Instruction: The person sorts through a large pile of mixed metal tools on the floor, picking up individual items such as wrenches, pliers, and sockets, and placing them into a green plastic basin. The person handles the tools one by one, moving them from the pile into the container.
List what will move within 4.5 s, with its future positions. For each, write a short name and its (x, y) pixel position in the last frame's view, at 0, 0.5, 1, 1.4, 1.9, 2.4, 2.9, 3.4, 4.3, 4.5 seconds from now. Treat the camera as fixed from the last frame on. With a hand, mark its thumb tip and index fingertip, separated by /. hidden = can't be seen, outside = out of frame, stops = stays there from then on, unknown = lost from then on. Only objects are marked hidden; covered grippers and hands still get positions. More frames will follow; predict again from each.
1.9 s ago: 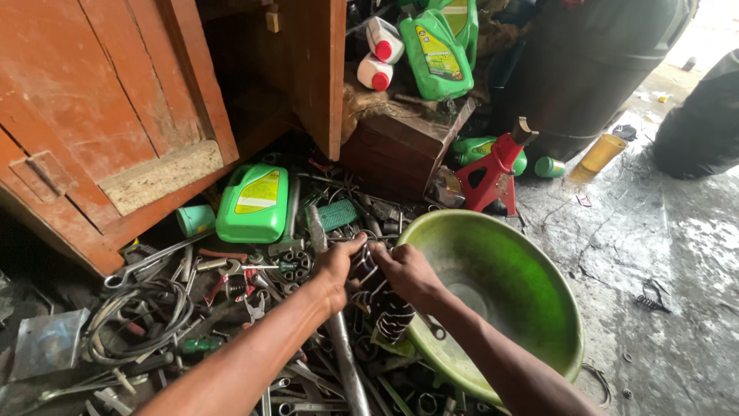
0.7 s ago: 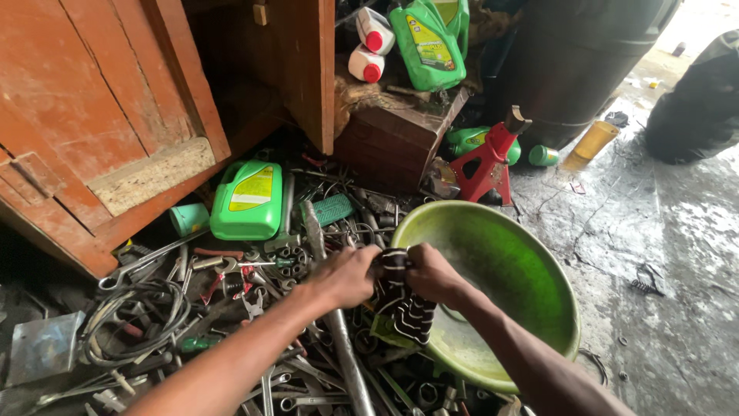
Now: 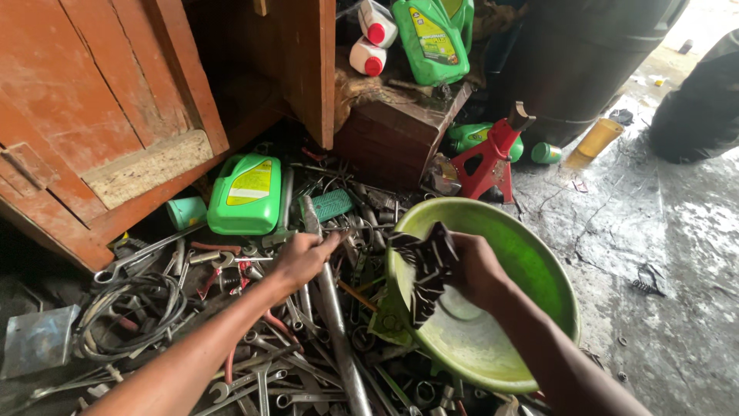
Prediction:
black-and-white striped rag: (426, 268) (381, 279) (369, 269) (371, 254) (376, 267) (369, 265) (390, 271) (383, 287) (381, 281) (383, 275)
silver double ring wrench: (342, 240) (348, 238) (341, 240) (331, 245) (325, 229) (343, 240) (350, 268) (362, 287) (358, 271) (355, 273)
left hand: (338, 236)/(321, 261) (371, 253)/(362, 261) (366, 252)/(352, 264) (356, 257)/(346, 263) (358, 238)/(340, 249) (356, 261)/(354, 261) (356, 240)/(348, 259) (365, 240)/(357, 265) (363, 248)/(360, 268) (366, 245)/(358, 271)
right hand: (446, 237)/(432, 241) (390, 224)/(379, 248) (375, 259)/(378, 236) (421, 222)/(413, 226) (404, 218)/(395, 218) (401, 237)/(400, 231) (389, 216)/(379, 217) (374, 218)/(366, 200) (378, 235)/(375, 221) (387, 231)/(385, 219)

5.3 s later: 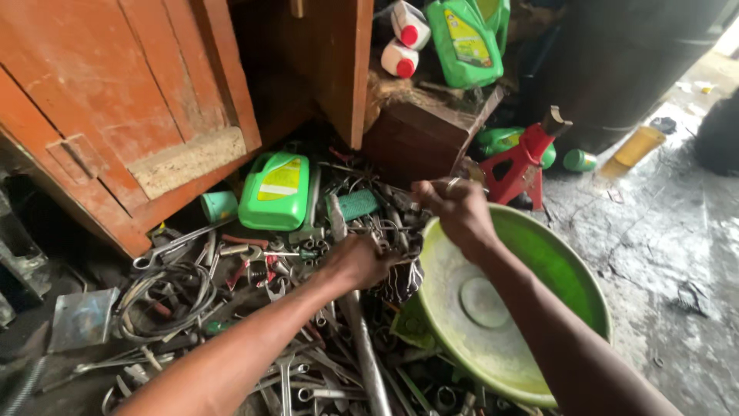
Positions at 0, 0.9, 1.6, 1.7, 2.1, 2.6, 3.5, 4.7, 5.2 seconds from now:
black-and-white striped rag: (402, 266) (426, 274) (416, 277) (413, 272) (391, 271) (376, 274) (375, 275) (363, 267) (404, 272)
silver double ring wrench: (375, 252) (350, 221) (328, 228) (327, 226) (333, 227) (336, 224) (339, 223) (322, 215) (338, 218)
left hand: (393, 255)/(381, 273) (365, 216)/(363, 237) (322, 208)/(334, 203) (309, 199)/(330, 200) (312, 200)/(330, 196) (316, 205)/(326, 197) (290, 200)/(320, 202) (301, 189)/(326, 210) (311, 179)/(330, 192)
right hand: (422, 182)/(419, 180) (455, 256)/(444, 244) (408, 248)/(406, 242) (404, 239)/(398, 236) (380, 243)/(367, 240) (362, 241)/(361, 246) (370, 239)/(364, 236) (377, 187)/(374, 189) (423, 254)/(421, 250)

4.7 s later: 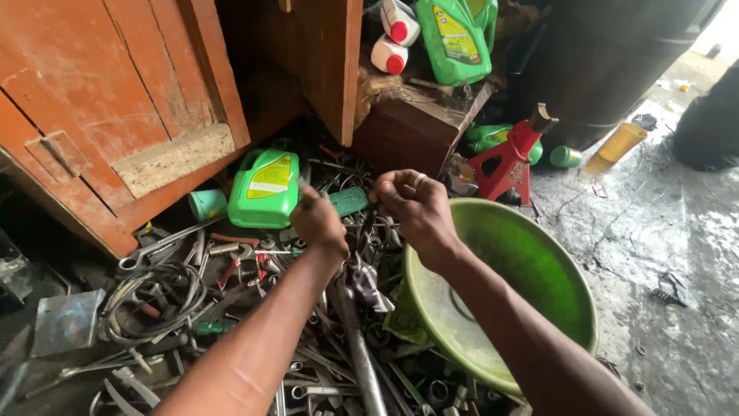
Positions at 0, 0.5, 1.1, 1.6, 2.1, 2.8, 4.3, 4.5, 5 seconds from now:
black-and-white striped rag: (365, 266) (404, 271) (415, 265) (397, 259) (379, 275) (321, 239) (369, 224) (362, 268) (369, 292)
silver double ring wrench: (323, 214) (335, 217) (339, 224) (426, 255) (490, 270) (516, 282) stops
T-handle socket wrench with orange handle: (373, 290) (373, 290) (373, 290) (373, 290) (373, 290) (373, 290) (373, 184) (373, 203) (373, 246)
left hand: (302, 187)/(328, 208) (312, 178)/(331, 190) (314, 192)/(327, 198) (375, 197)/(397, 216) (367, 241)/(379, 222) (288, 188)/(289, 204) (372, 201)/(358, 199) (377, 223)/(373, 230) (380, 239)/(377, 256)
right hand: (379, 186)/(376, 187) (424, 252)/(422, 248) (422, 213)/(419, 239) (390, 211)/(370, 222) (446, 235)/(444, 247) (426, 265)/(409, 258) (386, 178)/(388, 198) (380, 190)/(380, 210) (408, 206)/(408, 213)

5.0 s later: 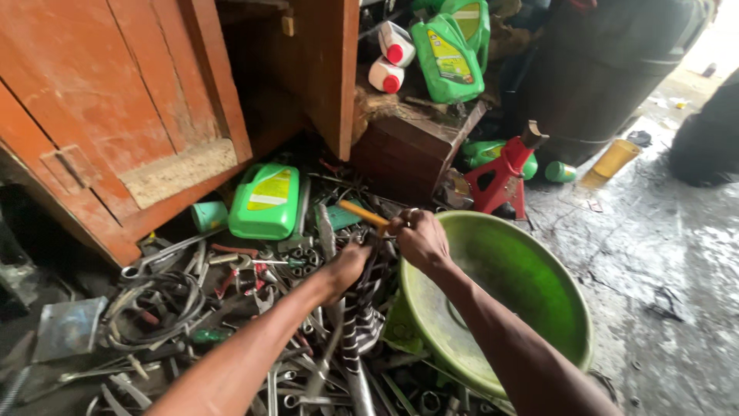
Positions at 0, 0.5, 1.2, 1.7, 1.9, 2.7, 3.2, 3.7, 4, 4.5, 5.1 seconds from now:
black-and-white striped rag: (364, 303) (362, 288) (330, 299) (379, 288) (378, 325) (420, 275) (431, 256) (390, 276) (387, 254) (396, 287) (409, 237)
T-handle socket wrench with orange handle: (367, 257) (411, 242) (389, 235) (420, 226) (429, 220) (338, 237) (321, 241) (343, 245) (333, 263) (328, 246) (329, 248)
left hand: (375, 251)/(372, 267) (365, 283)/(360, 292) (346, 253)/(355, 272) (386, 296)/(373, 307) (391, 275)/(396, 304) (349, 213)/(362, 222) (326, 240)/(330, 253) (350, 244)/(339, 272) (358, 256)/(355, 269) (344, 246)/(349, 250) (358, 236)/(347, 250)
right hand: (402, 219)/(403, 225) (462, 207)/(466, 216) (469, 204)/(467, 223) (397, 220)/(392, 239) (407, 208)/(406, 223) (353, 243)/(362, 227) (432, 217)/(442, 225) (371, 215)/(394, 201) (383, 239)/(377, 232) (397, 250)/(400, 214) (411, 213)/(403, 224)

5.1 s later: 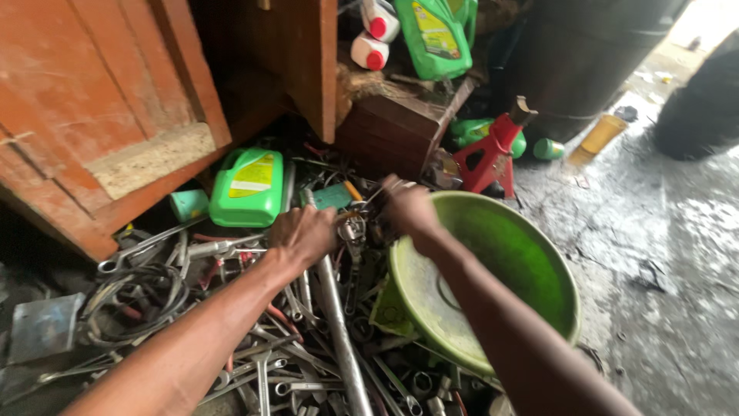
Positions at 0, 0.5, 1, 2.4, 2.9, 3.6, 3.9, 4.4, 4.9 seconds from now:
black-and-white striped rag: (387, 214) (369, 219) (373, 217) (369, 224) (374, 204) (362, 218) (360, 226) (367, 233) (369, 233)
T-handle socket wrench with orange handle: (303, 229) (320, 234) (332, 228) (313, 231) (318, 235) (319, 231) (308, 243) (294, 244) (294, 231)
left hand: (334, 215)/(323, 230) (339, 225)/(340, 235) (342, 240)/(347, 237) (324, 225)/(310, 245) (325, 234)/(313, 253) (334, 235)/(327, 253) (327, 232)/(333, 248) (327, 240)/(323, 241) (314, 224)/(312, 235)
right hand: (388, 188)/(381, 200) (377, 211)/(383, 217) (370, 224)/(388, 189) (368, 231)/(367, 229) (376, 188)/(370, 208) (356, 209)/(366, 228) (362, 212)/(373, 238) (366, 244)/(372, 245) (362, 236)/(375, 247)

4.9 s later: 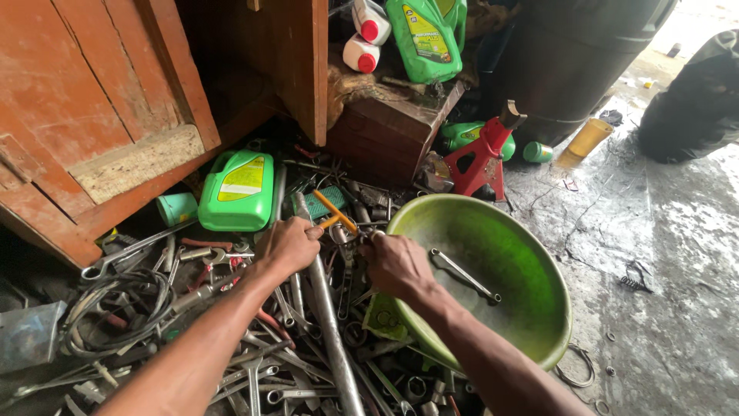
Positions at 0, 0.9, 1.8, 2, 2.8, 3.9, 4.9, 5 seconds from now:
black-and-white striped rag: (369, 243) (384, 224) (360, 257) (385, 229) (381, 221) (494, 282) (414, 234) (415, 232)
T-handle socket wrench with orange handle: (294, 240) (315, 252) (318, 261) (302, 255) (302, 244) (477, 272) stops
left hand: (315, 233)/(312, 244) (327, 258)/(329, 262) (333, 265)/(328, 275) (312, 268)/(319, 266) (313, 244)/(315, 253) (309, 253)/(308, 259) (320, 264)/(314, 258) (316, 265)/(315, 259)
right hand: (363, 245)/(375, 257) (387, 234)/(378, 231) (367, 266)/(355, 262) (377, 237)/(370, 226) (377, 223)/(378, 218) (486, 276)/(491, 281) (404, 238)/(410, 237) (403, 239)/(408, 236)

